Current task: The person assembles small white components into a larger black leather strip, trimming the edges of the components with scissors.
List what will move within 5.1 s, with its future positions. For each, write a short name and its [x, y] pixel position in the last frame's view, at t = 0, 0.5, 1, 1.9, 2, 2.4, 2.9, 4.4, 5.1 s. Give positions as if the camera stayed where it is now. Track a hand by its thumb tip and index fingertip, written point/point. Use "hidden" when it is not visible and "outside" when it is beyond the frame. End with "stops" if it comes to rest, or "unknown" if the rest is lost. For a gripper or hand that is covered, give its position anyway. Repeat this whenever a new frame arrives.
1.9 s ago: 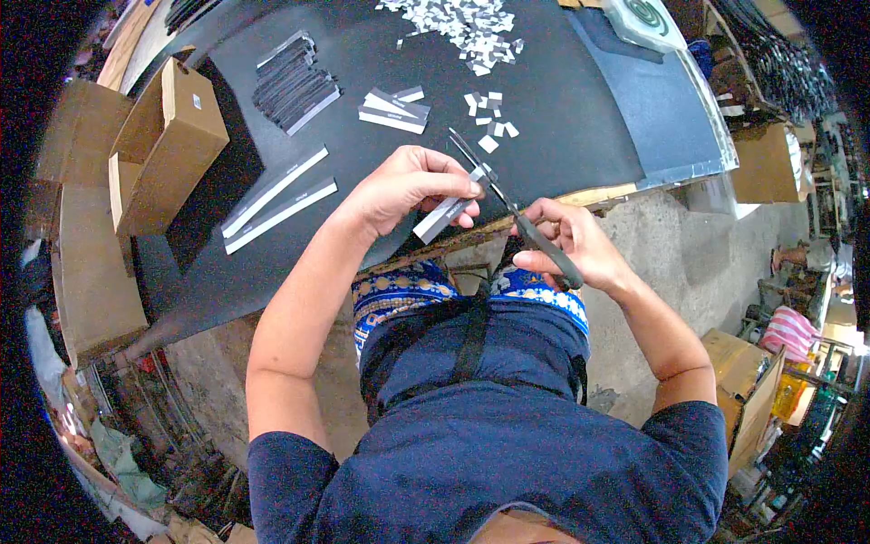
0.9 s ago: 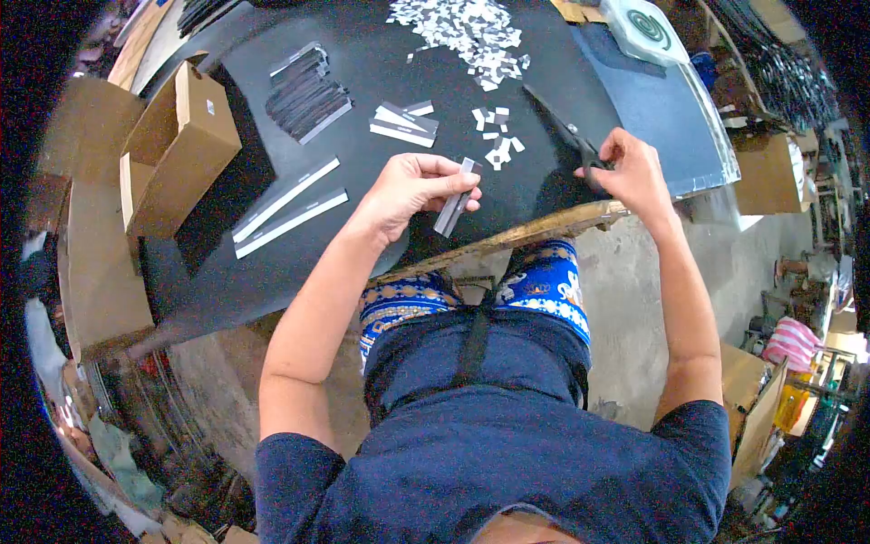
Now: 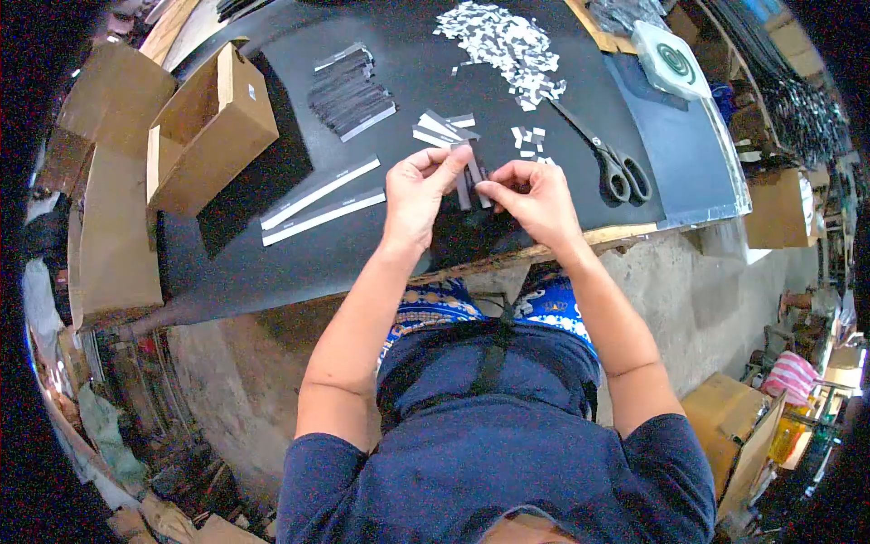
short bundle of black-and-white labels: [461, 180] [394, 123] hidden hidden hidden hidden hidden hidden hidden
single short black-and-white label: [480, 177] [517, 209] [533, 66] [526, 170] [531, 184] [565, 191] stops
long bundle of black-and-white label strips: [324, 215] [324, 215] [324, 215] [324, 215] [324, 215] [324, 211] [329, 217] [439, 221] [465, 207]
small black-and-white clippings: [530, 143] [530, 143] [533, 99] hidden hidden hidden hidden hidden hidden
left hand: [465, 152]/[461, 157] [427, 118]/[425, 123] [422, 113]/[420, 120] [345, 208]/[339, 191] [348, 210]/[341, 194] [351, 210]/[343, 195] [352, 215]/[343, 205] [460, 214]/[460, 205] [469, 215]/[479, 199]
right hand: [481, 187]/[487, 188] [520, 219]/[521, 218] [525, 86]/[519, 88] [546, 168]/[541, 164] [553, 184]/[546, 177] [550, 183]/[551, 160] [489, 214]/[486, 192] [495, 203]/[488, 182] [532, 202]/[529, 198]

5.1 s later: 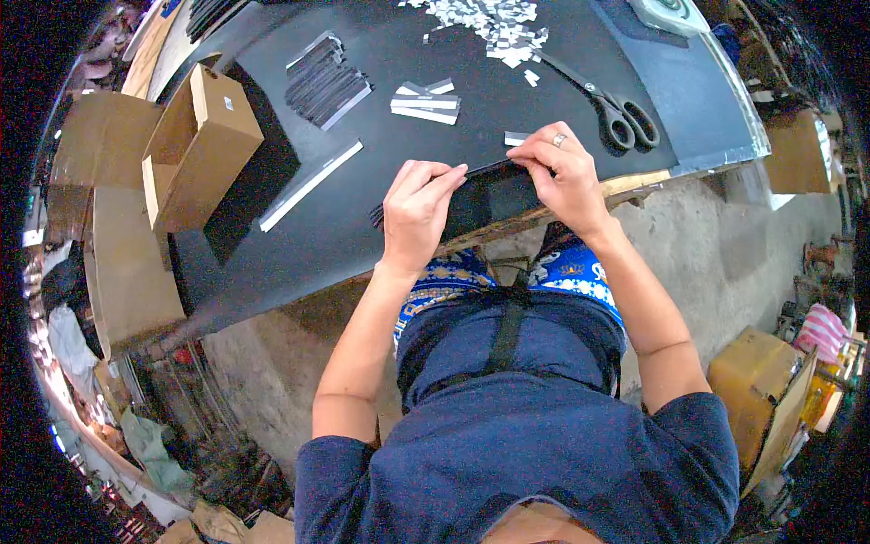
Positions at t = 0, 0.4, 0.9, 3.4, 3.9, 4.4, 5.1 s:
long bundle of black-and-white label strips: [450, 177] [458, 174] [455, 175] [450, 176] [449, 176] [453, 178] [470, 174]
left hand: [457, 184]/[464, 166] [462, 179]/[467, 165] [463, 178]/[467, 165] [460, 179]/[466, 166] [459, 178]/[465, 166] [471, 177]/[473, 161] [477, 176]/[480, 167]
right hand: [523, 160]/[518, 156] [542, 146]/[536, 134] [554, 142]/[555, 134] [506, 170]/[509, 166] [504, 170]/[508, 163] [505, 165]/[503, 162] [519, 159]/[506, 132]

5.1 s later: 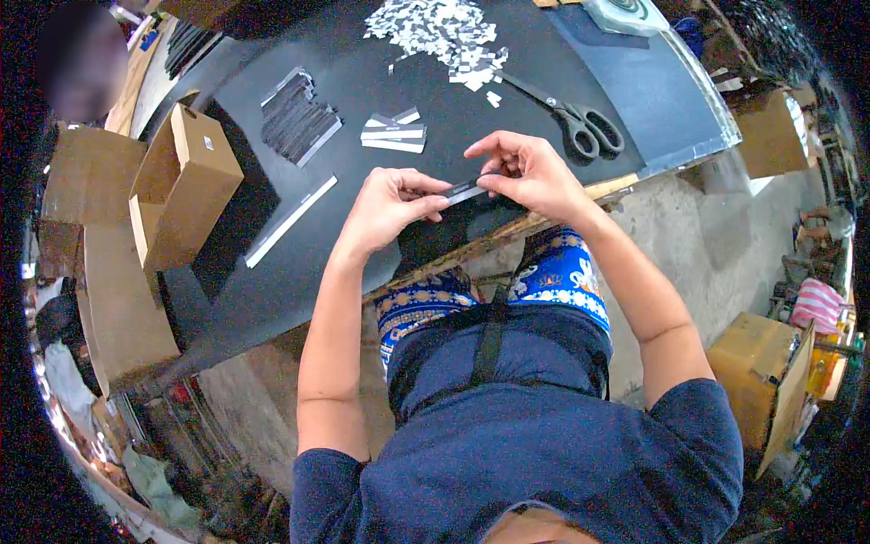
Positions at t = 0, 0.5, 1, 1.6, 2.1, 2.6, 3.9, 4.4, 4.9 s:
black-handled scissors: [564, 113] [564, 113] [564, 113] [574, 123] [527, 163] [512, 164] [567, 113] stops
long bundle of black-and-white label strips: [438, 200] [440, 205] [443, 197] [436, 162] [432, 163] [432, 169] [436, 174] [431, 185] [438, 200]
left hand: [445, 202]/[448, 192] [466, 189]/[466, 189] [465, 181]/[466, 179] [452, 140]/[455, 146] [449, 139]/[453, 143] [453, 140]/[458, 145] [460, 148]/[462, 151] [483, 164]/[485, 163] [449, 203]/[449, 190]
right hand: [485, 181]/[469, 156] [490, 194]/[475, 163] [512, 176]/[497, 139] [594, 153]/[603, 129] [528, 200]/[537, 173] [513, 200]/[524, 172] [582, 142]/[589, 117] [504, 152]/[502, 135] [499, 186]/[499, 177]

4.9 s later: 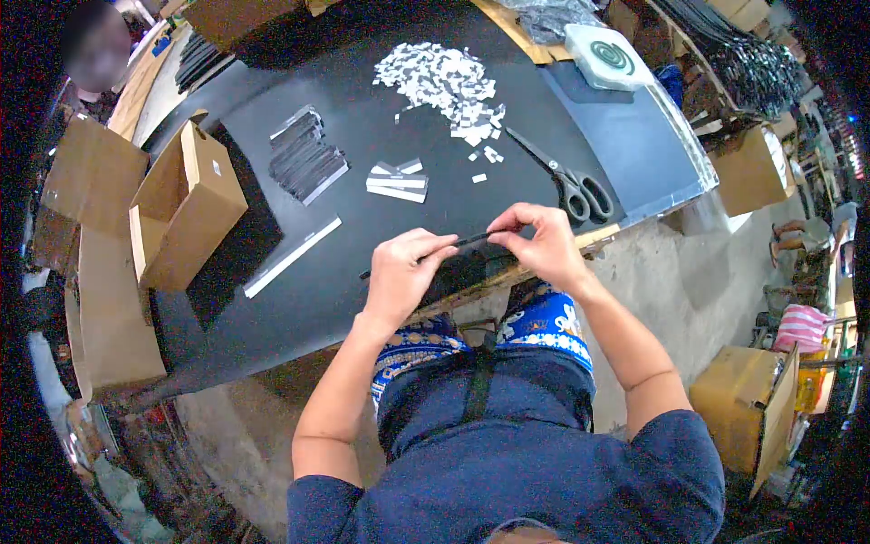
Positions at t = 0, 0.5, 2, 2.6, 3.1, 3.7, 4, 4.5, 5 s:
black-handled scissors: [561, 174] [561, 174] [561, 174] [561, 174] [561, 174] [569, 184] [562, 184] [476, 295] [456, 294]
long bundle of black-and-white label strips: [439, 248] [447, 234] [431, 205] [414, 203] [408, 196] [402, 262] [398, 263] [397, 264] [393, 272]
left hand: [449, 251]/[450, 239] [430, 246]/[429, 227] [473, 236]/[471, 217] [444, 223]/[451, 209] [436, 224]/[445, 214] [412, 262]/[419, 265] [416, 264]/[422, 268] [416, 266]/[422, 270] [416, 271]/[423, 272]
right hand: [494, 237]/[495, 228] [501, 221]/[501, 213] [483, 248]/[488, 237] [483, 248]/[487, 239] [475, 262]/[478, 246] [582, 206]/[585, 180] [563, 224]/[568, 194] [490, 341]/[492, 306] [465, 331]/[470, 300]

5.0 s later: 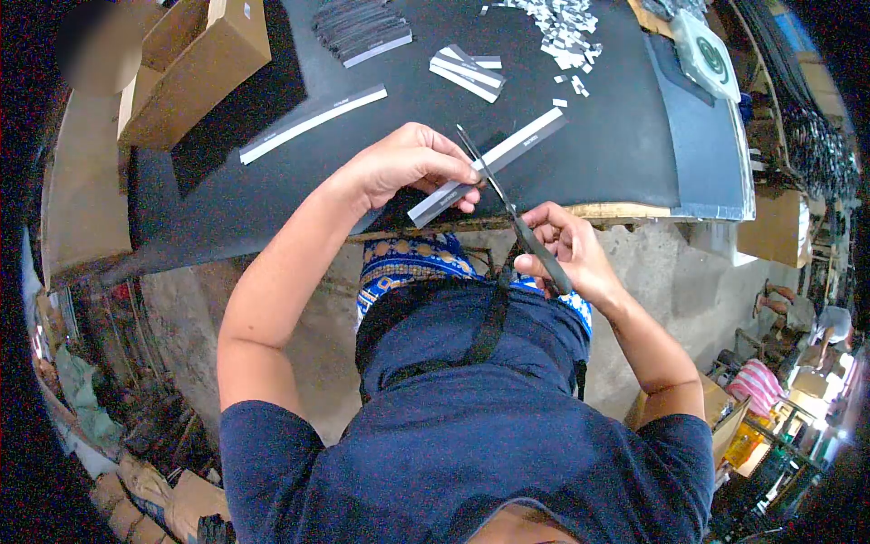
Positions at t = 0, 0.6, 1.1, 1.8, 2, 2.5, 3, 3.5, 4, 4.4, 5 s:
black-handled scissors: [515, 218] [514, 214] [514, 216] [643, 153] stops
single short black-and-white label: hidden hidden hidden hidden hidden hidden [487, 136] [544, 115] [590, 151] stops
long bundle of black-and-white label strips: [487, 166] [486, 166] [511, 144] [529, 130] [529, 130] [529, 130] [529, 130] [529, 130] [529, 130] [536, 135] [540, 144]
short bundle of black-and-white labels: hidden hidden [443, 199] [455, 166] [461, 147] [489, 128] [474, 130] [422, 64] hidden hidden hidden
left hand: [473, 176]/[477, 181] [474, 175]/[477, 181] [475, 175]/[476, 183] [470, 139]/[474, 144] [469, 118]/[474, 122] [495, 98]/[498, 99] [477, 114]/[479, 115] [447, 62]/[437, 50] [506, 104]/[486, 78] [534, 121]/[549, 97] [535, 126]/[540, 108]
right hand: [512, 264]/[520, 229] [511, 261]/[517, 227] [511, 262]/[519, 229] [640, 179]/[665, 170] [641, 182]/[658, 170] [490, 146]/[500, 146] [490, 142]/[493, 158] [545, 128]/[554, 127] [595, 164]/[605, 151] [589, 156]/[600, 141] [576, 158]/[594, 135]

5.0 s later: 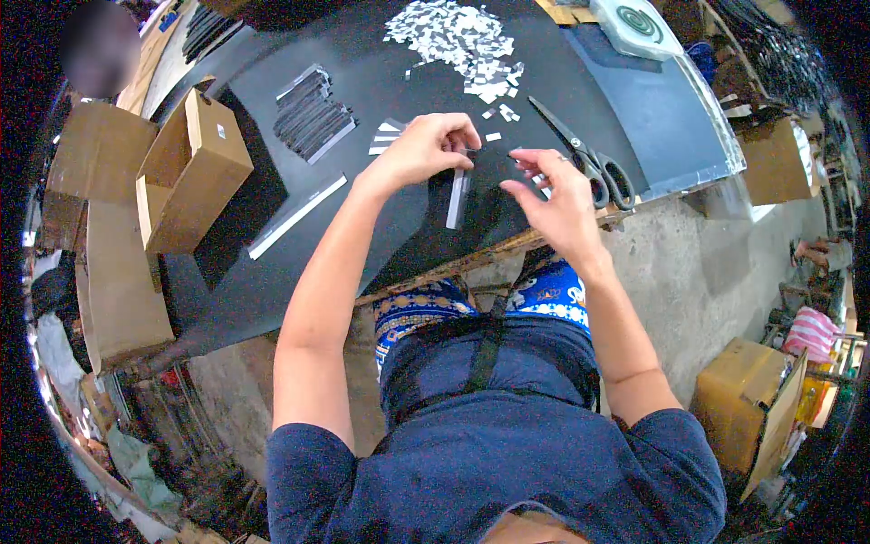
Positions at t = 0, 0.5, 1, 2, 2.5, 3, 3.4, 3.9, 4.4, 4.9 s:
long bundle of black-and-white label strips: [459, 189] [422, 191] [423, 201] [421, 204] [428, 201] [433, 197] stops
left hand: [470, 168]/[470, 151] [415, 196]/[413, 181] [416, 214]/[412, 191] [409, 221]/[403, 197] [421, 212]/[419, 191] stops
right hand: [509, 185]/[518, 158] [458, 185]/[454, 179] [458, 196]/[450, 185] [460, 195]/[453, 188] [461, 195]/[453, 187] [465, 195]/[449, 155] [487, 211]/[506, 139] [484, 217]/[493, 139] [464, 192]/[460, 185] [476, 186]/[472, 168]

